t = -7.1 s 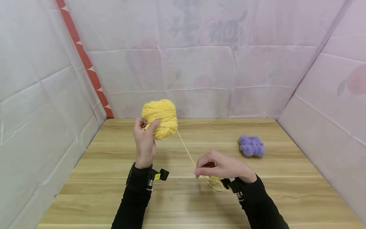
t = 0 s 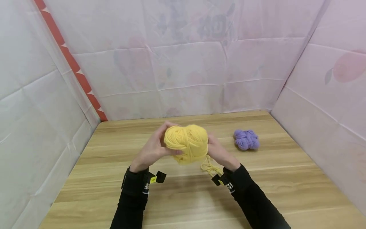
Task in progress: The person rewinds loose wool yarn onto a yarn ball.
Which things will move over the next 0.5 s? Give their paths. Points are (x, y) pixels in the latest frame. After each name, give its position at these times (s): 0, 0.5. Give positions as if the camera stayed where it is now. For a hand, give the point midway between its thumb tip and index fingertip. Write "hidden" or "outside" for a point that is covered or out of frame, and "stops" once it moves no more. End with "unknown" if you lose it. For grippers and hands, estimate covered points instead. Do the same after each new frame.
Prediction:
yellow yarn ball: (187, 142) (159, 116)
left hand: (187, 143) (157, 118)
right hand: (198, 146) (197, 154)

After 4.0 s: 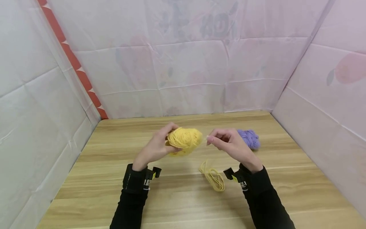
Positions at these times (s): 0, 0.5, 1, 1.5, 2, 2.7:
yellow yarn ball: (184, 140) (194, 157) (188, 147) (175, 123) (163, 120) (187, 141)
left hand: (187, 142) (196, 158) (187, 146) (173, 125) (164, 122) (190, 144)
right hand: (215, 143) (210, 142) (202, 146) (198, 148) (206, 150) (220, 139)

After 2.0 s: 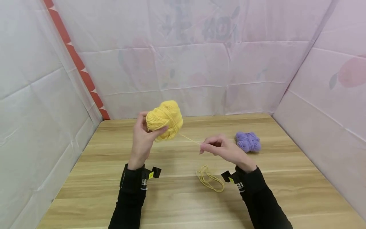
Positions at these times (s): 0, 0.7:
yellow yarn ball: (165, 120) (188, 142)
left hand: (166, 122) (191, 145)
right hand: (208, 151) (221, 140)

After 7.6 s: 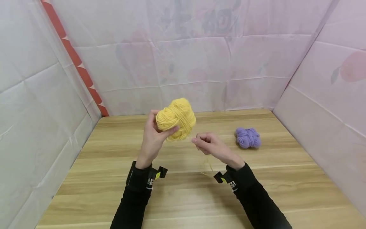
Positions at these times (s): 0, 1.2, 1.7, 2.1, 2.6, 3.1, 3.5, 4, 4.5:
yellow yarn ball: (177, 119) (200, 156) (193, 140) (180, 122) (190, 137) (197, 152) (195, 151) (190, 134) (186, 128)
left hand: (178, 122) (202, 157) (192, 142) (181, 126) (192, 141) (199, 155) (195, 151) (189, 132) (184, 126)
right hand: (204, 146) (212, 133) (203, 142) (203, 145) (210, 142) (210, 143) (206, 143) (206, 137) (204, 137)

